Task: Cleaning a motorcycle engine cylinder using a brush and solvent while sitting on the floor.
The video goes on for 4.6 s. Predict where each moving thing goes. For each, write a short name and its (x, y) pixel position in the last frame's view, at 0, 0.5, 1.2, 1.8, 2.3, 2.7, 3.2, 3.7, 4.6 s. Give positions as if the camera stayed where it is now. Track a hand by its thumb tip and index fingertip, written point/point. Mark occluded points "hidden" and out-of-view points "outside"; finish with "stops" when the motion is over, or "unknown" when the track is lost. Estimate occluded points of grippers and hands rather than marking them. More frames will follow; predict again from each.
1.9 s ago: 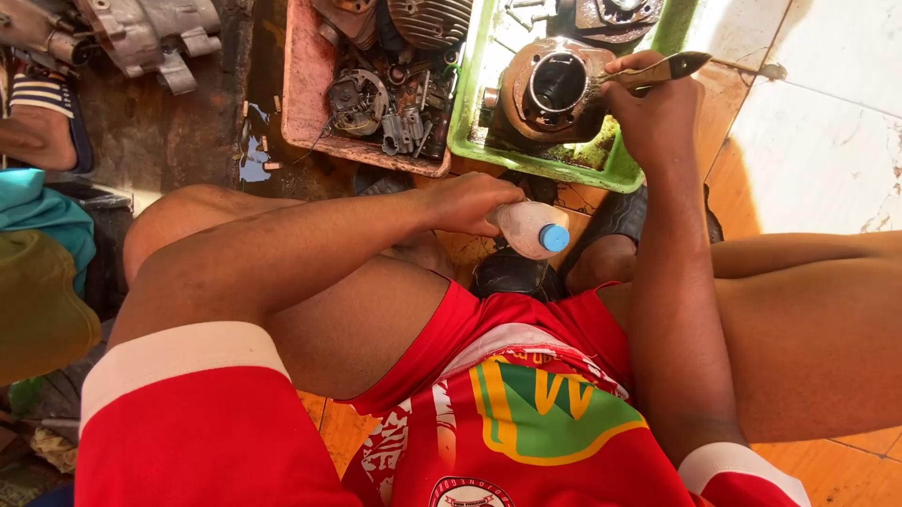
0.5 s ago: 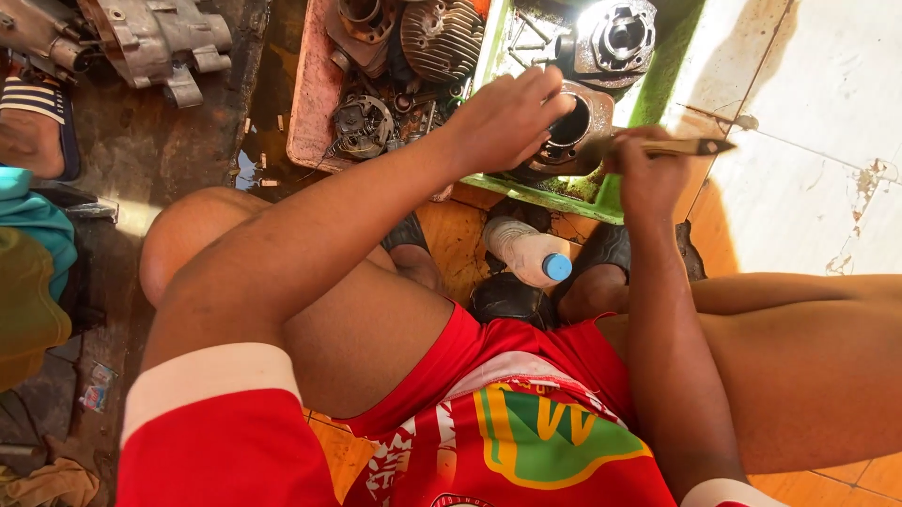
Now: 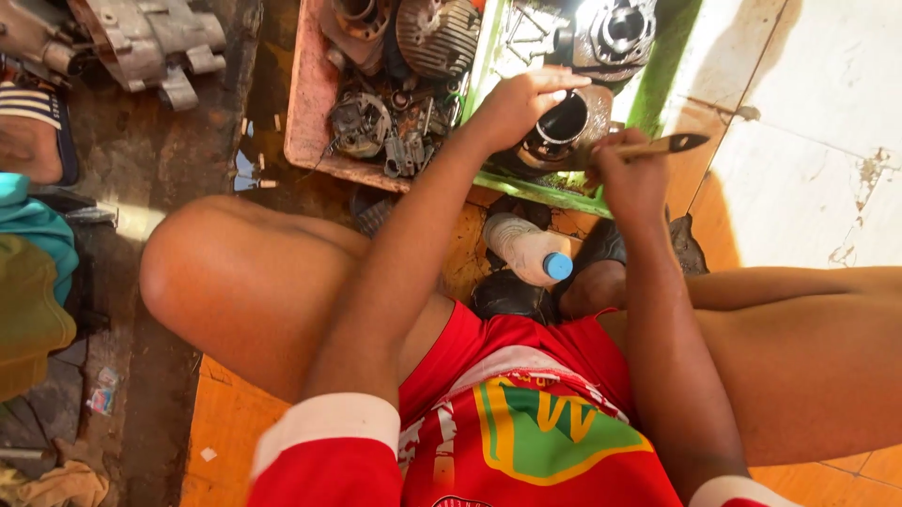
wooden-handled paintbrush: (643, 149) (640, 174) (582, 196) (595, 198) (653, 171) (658, 163) (654, 153) (666, 118) (662, 84)
left hand: (560, 102)/(584, 80) (561, 96)/(555, 72) (554, 112)/(556, 81) (558, 112)/(556, 77) (559, 107)/(556, 77) (558, 108)/(555, 77) (553, 105)/(546, 77) (551, 106)/(537, 86) (550, 100)/(521, 83)
right hand: (599, 151)/(599, 152) (602, 163)/(601, 157) (547, 183)/(550, 172) (563, 191)/(567, 182) (618, 153)/(616, 158) (621, 153)/(619, 158) (612, 154)/(612, 156) (639, 113)/(637, 123) (621, 76)/(624, 85)

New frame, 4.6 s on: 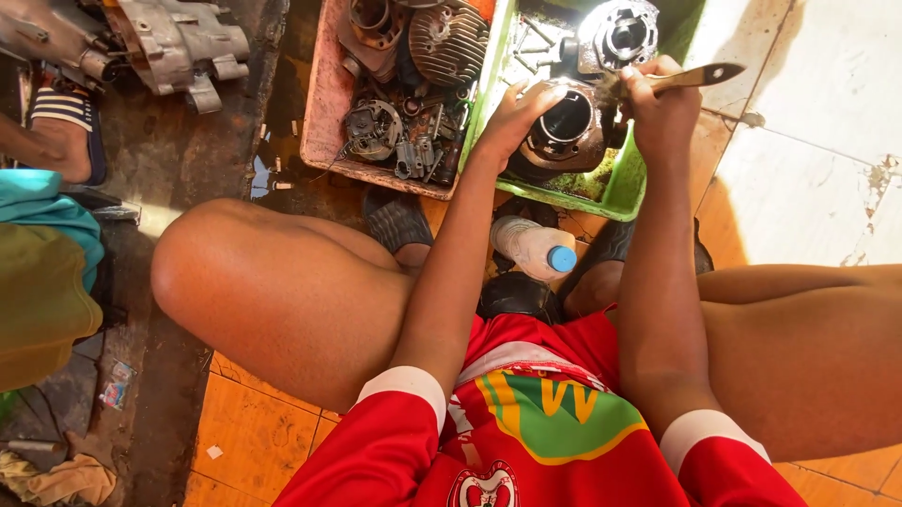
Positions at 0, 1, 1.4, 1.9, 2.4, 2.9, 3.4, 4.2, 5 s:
wooden-handled paintbrush: (668, 80) (672, 72) (640, 50) (567, 39) (532, 66) (509, 104) (509, 100) (515, 81) (518, 94)
grimy metal engine cylinder: (565, 127) (568, 125) (567, 128) (564, 127) (560, 134) (554, 141) (554, 143) (549, 135) (556, 140)
left hand: (558, 96)/(529, 81) (559, 99)/(538, 84) (556, 101)/(536, 86) (506, 115)/(517, 105) (511, 108)/(520, 103) (511, 113)/(514, 107) (508, 106)/(515, 106) (556, 154)/(513, 105) (556, 154)/(523, 127)
right hand: (627, 72)/(630, 81) (627, 85)/(629, 98) (599, 57)/(605, 64) (571, 64)/(582, 70) (531, 82)/(536, 76) (519, 135)/(535, 125) (515, 117)/(537, 112) (518, 90)/(524, 79) (519, 125)/(520, 114)

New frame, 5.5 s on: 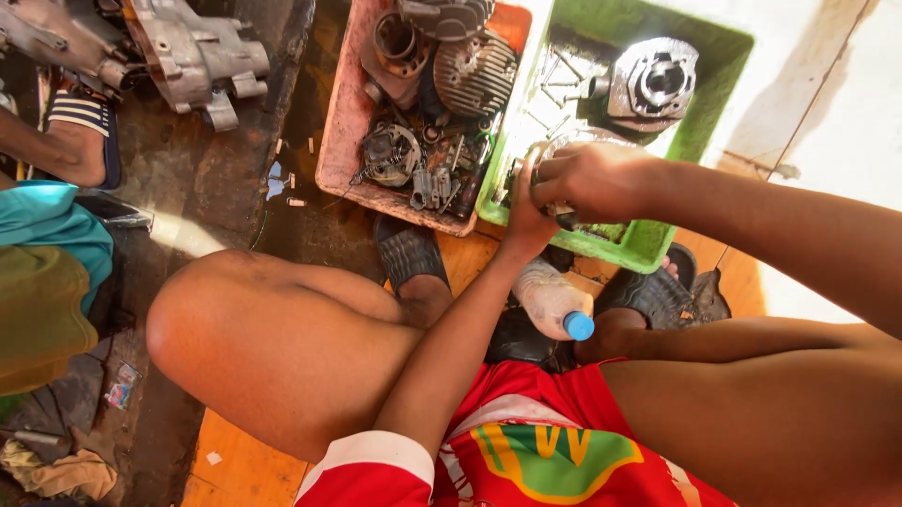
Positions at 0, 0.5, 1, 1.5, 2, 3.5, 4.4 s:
wooden-handled paintbrush: (561, 211) (521, 170) (535, 206) (535, 195) (534, 176) (536, 136) (536, 120)
grimy metal engine cylinder: (585, 179) (574, 194) (580, 191) (576, 196) (581, 198) (585, 189) (580, 185)
left hand: (578, 206)/(525, 150) (569, 200)/(522, 177) (572, 203)/(547, 187) (571, 209)/(528, 182) (575, 211)/(528, 185) stops
right hand: (552, 212)/(547, 204) (520, 192)/(531, 172) (537, 206)/(537, 200) (550, 202)/(532, 186) (530, 188)/(560, 185) (544, 158)/(552, 152) (542, 148)/(559, 149)

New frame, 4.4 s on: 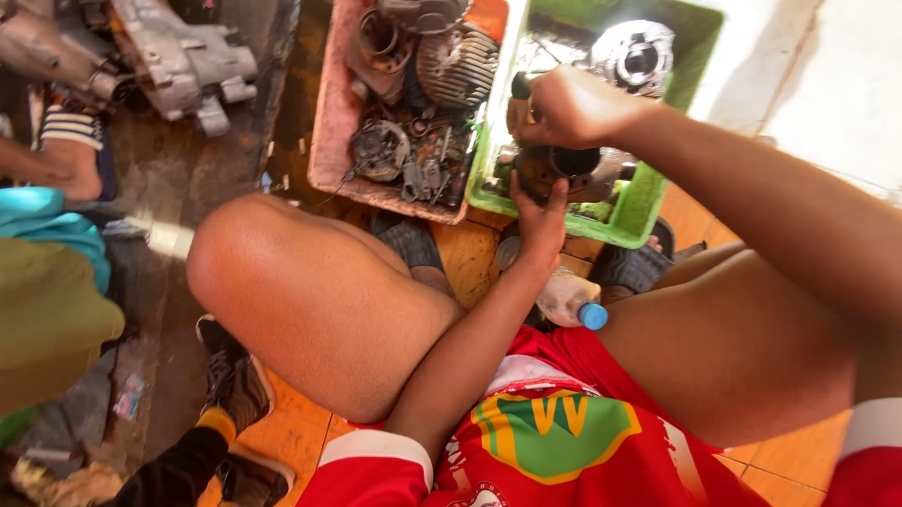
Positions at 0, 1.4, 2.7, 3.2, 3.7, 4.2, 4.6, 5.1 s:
wooden-handled paintbrush: (521, 101) (610, 84) (535, 148) (539, 141) (549, 148) (620, 212) (642, 211) (650, 203)
grimy metal engine cylinder: (571, 163) (578, 159) (576, 165) (578, 160) (576, 161) (583, 155) stops
left hand: (565, 186)/(515, 173) (538, 134)/(530, 127) (514, 134)/(521, 146) (513, 140)/(530, 147) (526, 138)/(535, 127) (533, 141)/(525, 132) (533, 139)/(527, 129) (533, 137)/(527, 124)
right hand: (529, 127)/(546, 128) (589, 97)/(592, 98) (529, 159)/(531, 145) (532, 163)/(559, 163) (536, 158)/(542, 147) (601, 198)/(597, 184) (623, 195)/(617, 187) (621, 177)/(620, 178)

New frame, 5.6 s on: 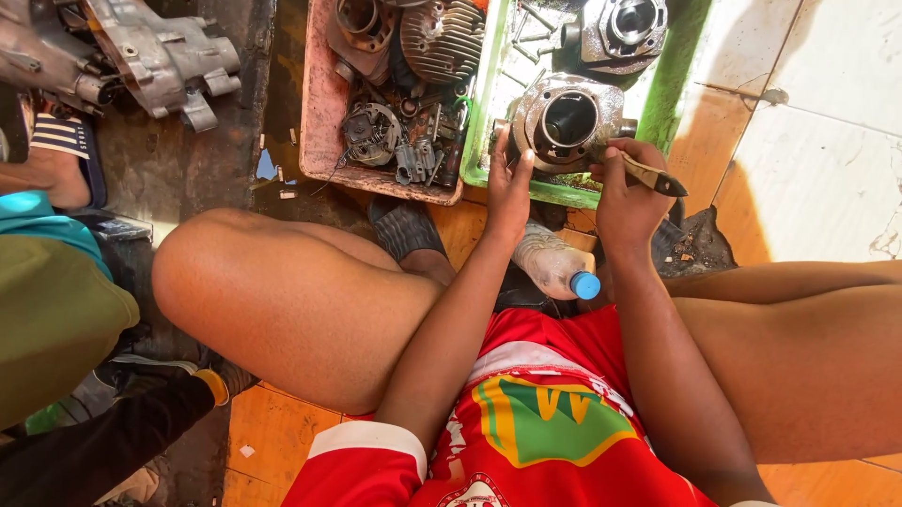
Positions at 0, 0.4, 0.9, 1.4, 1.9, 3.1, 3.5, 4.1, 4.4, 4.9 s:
wooden-handled paintbrush: (637, 170) (637, 173) (656, 180) (677, 128) (661, 107) (554, 67) (527, 98) (617, 103) (587, 113) (572, 115)
left hand: (534, 148)/(504, 124) (550, 163)/(505, 128) (501, 132)/(499, 120) (514, 129)/(500, 115) stops
right hand: (620, 151)/(612, 147) (619, 153)/(611, 149) (630, 165)/(622, 165) (648, 110)/(644, 113) (638, 86)/(635, 81) (549, 85)/(546, 77) (532, 129)/(556, 121) (583, 103)/(584, 93) (567, 118)/(568, 105) (547, 131)/(551, 123)

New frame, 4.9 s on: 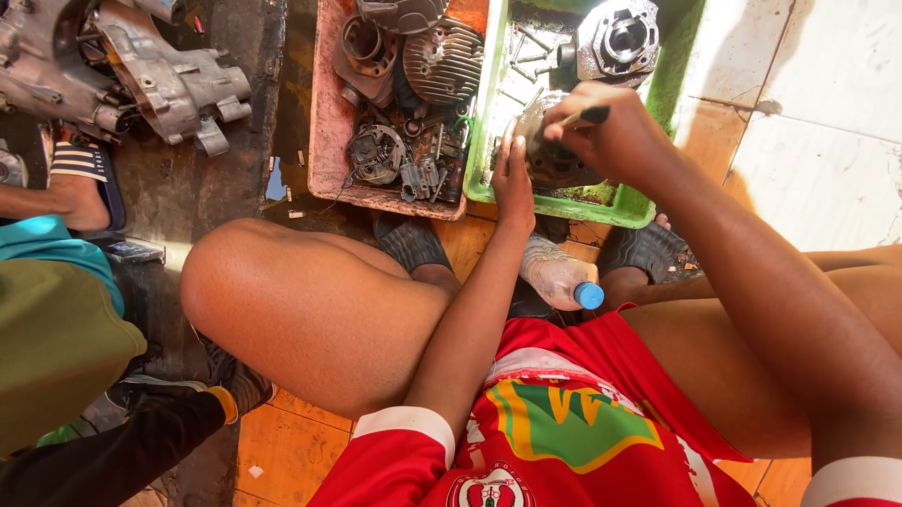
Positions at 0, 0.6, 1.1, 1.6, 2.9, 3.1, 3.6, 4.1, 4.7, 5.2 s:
wooden-handled paintbrush: (572, 120) (571, 118) (611, 94) (591, 103) (568, 103) (560, 82) (583, 94) (591, 97) (589, 126) (575, 127)
grimy metal engine cylinder: (564, 144) (562, 144) (564, 143) (563, 140) (552, 147) stops
left hand: (518, 142)/(514, 124) (517, 145)/(515, 123) (517, 145)/(513, 123) (517, 144)/(514, 121) (513, 130)/(503, 116) (510, 132)/(500, 119) (506, 132)/(495, 118) (503, 133)/(496, 118) stops
right hand: (549, 135)/(553, 127) (549, 133)/(550, 120) (594, 113)/(591, 104) (577, 102)/(581, 101) (545, 107)/(555, 104) (548, 123)/(556, 114) (569, 108)/(586, 122) (572, 119)/(583, 143) (573, 121)/(581, 121) (571, 127)/(573, 118)

